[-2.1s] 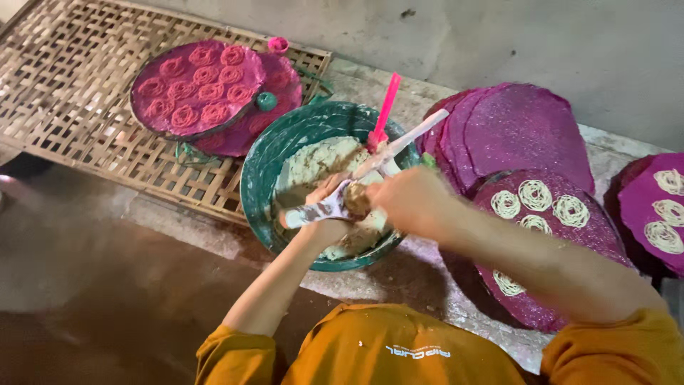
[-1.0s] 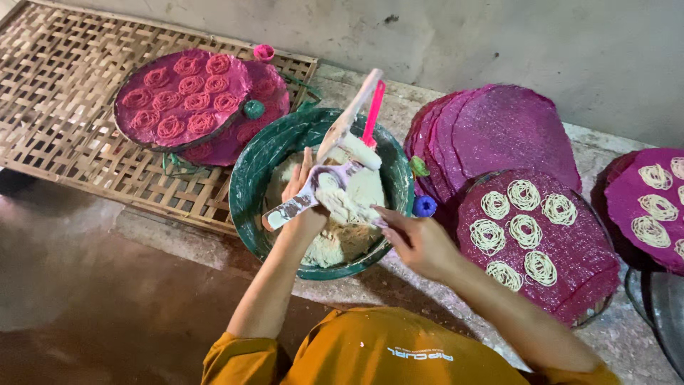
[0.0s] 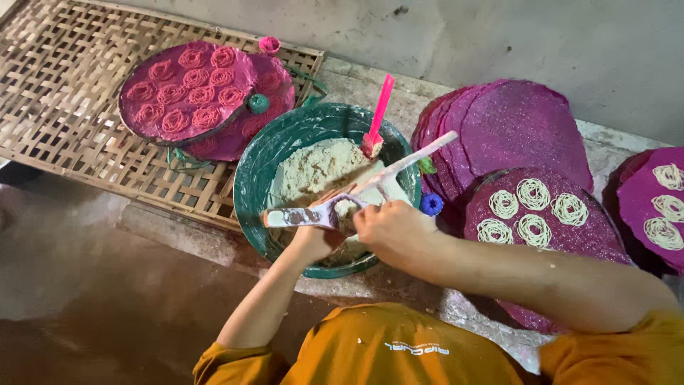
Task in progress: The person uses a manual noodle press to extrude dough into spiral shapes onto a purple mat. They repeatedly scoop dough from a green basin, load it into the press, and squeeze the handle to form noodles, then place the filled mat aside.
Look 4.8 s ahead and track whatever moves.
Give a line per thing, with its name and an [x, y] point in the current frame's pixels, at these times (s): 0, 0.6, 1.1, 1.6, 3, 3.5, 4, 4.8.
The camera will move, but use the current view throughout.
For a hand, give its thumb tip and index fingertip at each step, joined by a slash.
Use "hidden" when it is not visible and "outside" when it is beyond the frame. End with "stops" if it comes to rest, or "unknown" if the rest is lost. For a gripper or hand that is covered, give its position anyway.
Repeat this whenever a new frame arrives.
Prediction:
manual noodle press: [340, 210] [307, 180] [270, 150] [520, 261] outside [569, 294] [552, 265] [565, 260]
left hand: [346, 224]/[353, 188] [329, 191]/[304, 145] [293, 168]/[287, 149] [469, 284]/[480, 245] [429, 208]/[434, 177] [517, 197]/[561, 195] [503, 185]/[516, 193] [517, 180]/[529, 190]
right hand: [373, 231]/[370, 220] [383, 228]/[365, 203] [374, 223]/[358, 195] [621, 259]/[613, 190] [640, 349]/[620, 301] [624, 335]/[557, 342] [589, 303]/[563, 332] [603, 297]/[590, 327]

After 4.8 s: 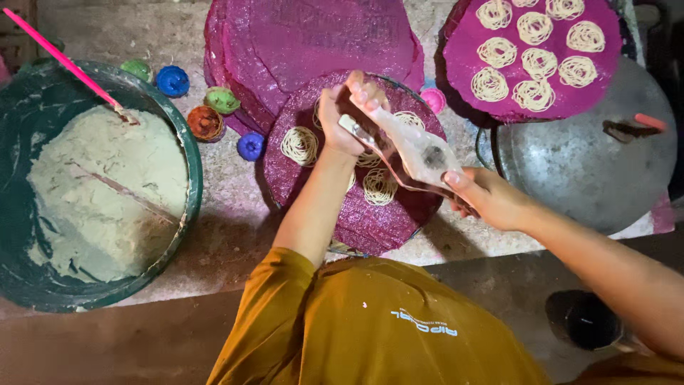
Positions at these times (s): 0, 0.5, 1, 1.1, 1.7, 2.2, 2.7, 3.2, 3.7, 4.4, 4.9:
manual noodle press: [411, 153] [415, 149] [414, 191] [415, 208] [412, 193] [408, 184] [418, 174] [381, 202] [355, 192] [359, 169] [364, 156]
left hand: [339, 84]/[353, 92] [359, 130]/[362, 135] [322, 138]/[362, 126] [316, 138]/[373, 122] [328, 136]/[349, 151] [328, 124]/[351, 138] [365, 173]/[368, 167] [295, 144]/[328, 146] [264, 147]/[292, 165] [272, 128]/[299, 142] [317, 161]/[319, 150]
right hand: [452, 175]/[454, 203] [448, 176]/[443, 194] [461, 208]/[440, 236] [462, 218]/[440, 246] [451, 210]/[458, 236] [450, 200]/[457, 224] [452, 200]/[446, 211] [431, 207]/[424, 234] [395, 197]/[406, 216] [403, 174]/[414, 188] [398, 172]/[403, 181]

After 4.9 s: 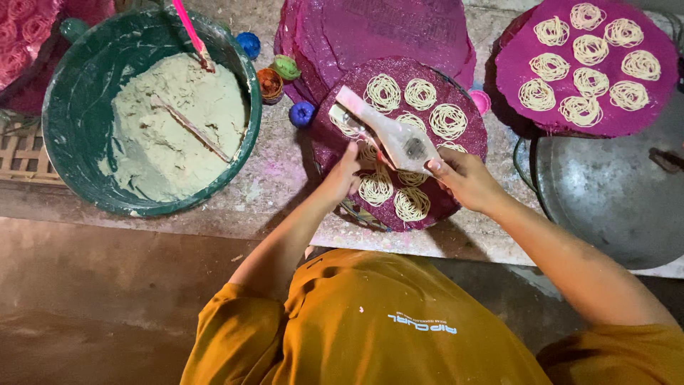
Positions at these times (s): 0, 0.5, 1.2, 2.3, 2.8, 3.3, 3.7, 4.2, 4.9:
manual noodle press: [400, 142] [369, 143] [353, 118] [394, 94] [482, 142] [534, 191] [540, 198] [559, 251] [560, 237]
round purple mesh mat with faint print: [390, 29] [390, 29] [390, 29] [390, 29] [390, 29] [390, 29] [390, 29] [401, 5] outside
left hand: [354, 141]/[356, 135] [287, 103]/[316, 98] [265, 79]/[292, 94] [352, 136]/[341, 102] [299, 122]/[294, 84] [295, 142]/[293, 118] [343, 61]/[357, 51] [349, 55]/[304, 24] outside
right hand: [430, 162]/[432, 174] [414, 150]/[415, 178] [386, 123]/[395, 130] [426, 115]/[418, 138] [499, 178]/[463, 171] [528, 216]/[518, 220] [531, 224]/[508, 231] [545, 275]/[525, 257] [546, 262]/[530, 243]

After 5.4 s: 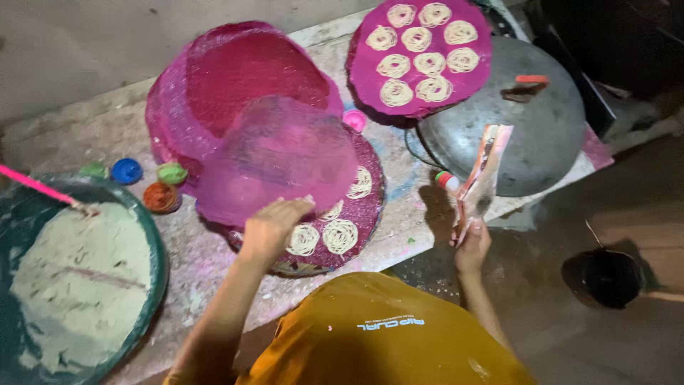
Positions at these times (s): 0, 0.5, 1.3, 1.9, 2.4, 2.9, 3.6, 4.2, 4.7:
manual noodle press: [477, 187] [455, 177] [402, 194] [283, 359] [344, 329] outside [31, 384] [10, 278] [37, 274]
dough-covered flat scraper stick: [102, 278] [102, 278] [102, 278] [102, 278] [102, 278] [102, 278] [159, 234] [190, 211] [165, 229]
round purple mesh mat with faint print: [280, 160] [295, 185] [287, 202] stops
left hand: [291, 216]/[309, 202] [337, 251]/[337, 225] [256, 305]/[245, 281] outside/[200, 344] outside/[41, 353] outside outside/[41, 371] [37, 284]/[33, 285] [58, 276]/[55, 276]
right hand: [481, 214]/[461, 211] [462, 206]/[446, 213] [408, 239]/[395, 228] outside/[334, 353] outside/[349, 367] outside [116, 297]/[108, 292] [212, 216]/[213, 212] [139, 258]/[139, 252]

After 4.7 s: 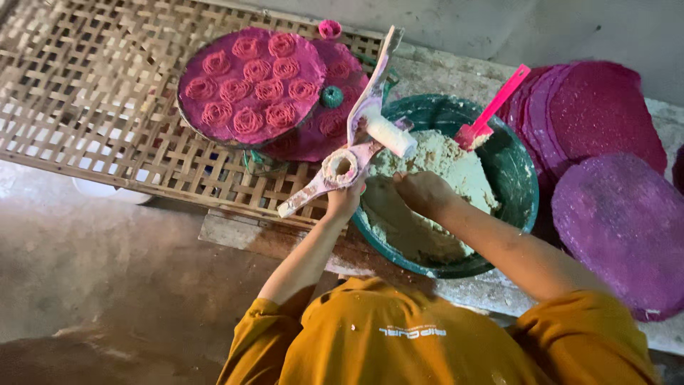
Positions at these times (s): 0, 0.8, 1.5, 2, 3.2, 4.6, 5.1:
manual noodle press: [355, 150] [364, 169] [358, 151] [374, 145] [371, 174] [371, 129] [473, 201]
dough-covered flat scraper stick: [441, 177] [430, 184] [408, 143] [407, 152] hidden [390, 160] [391, 183]
left hand: [368, 161]/[362, 159] [393, 178]/[389, 139] [372, 150]/[369, 128] [383, 154]/[379, 122] [389, 191]/[394, 159] [367, 143]/[372, 100] [408, 228]/[424, 223]
right hand: [402, 184]/[400, 179] [469, 206]/[454, 189] [440, 182]/[438, 157] [428, 195]/[425, 170] [406, 206]/[404, 193] [409, 203]/[405, 178] [486, 186]/[480, 151]

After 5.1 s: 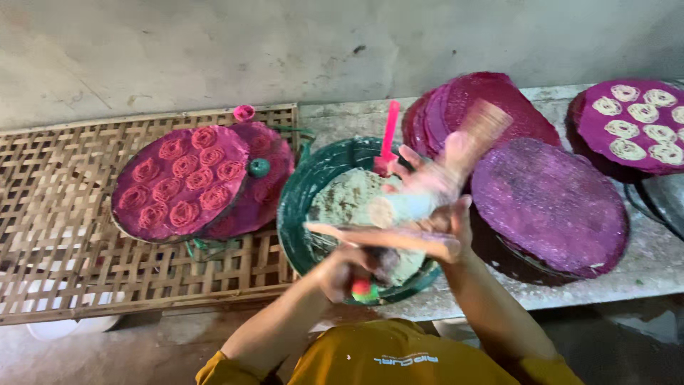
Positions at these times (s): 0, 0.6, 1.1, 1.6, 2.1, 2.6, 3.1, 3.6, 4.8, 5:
manual noodle press: [411, 219] [538, 333] [549, 252] [559, 233] [584, 218] [531, 210] [532, 207] [530, 197] [493, 192] [499, 181]
dough-covered flat scraper stick: [334, 228] [343, 254] stops
left hand: [369, 263]/[382, 253] [523, 317]/[532, 308] [550, 289]/[546, 251] [498, 204]/[502, 179] [523, 186]/[529, 163] [455, 187]/[466, 181] [454, 180]/[465, 180] [460, 176]/[489, 173] [424, 175]/[441, 176] [427, 170]/[441, 171]
right hand: [410, 204]/[396, 175] [576, 353]/[598, 329] [635, 315]/[553, 297] [592, 252]/[547, 261] [634, 230]/[591, 263] [578, 217]/[569, 246] [579, 212]/[580, 242] [575, 204]/[564, 222] [530, 192]/[527, 211] [537, 182]/[530, 196]

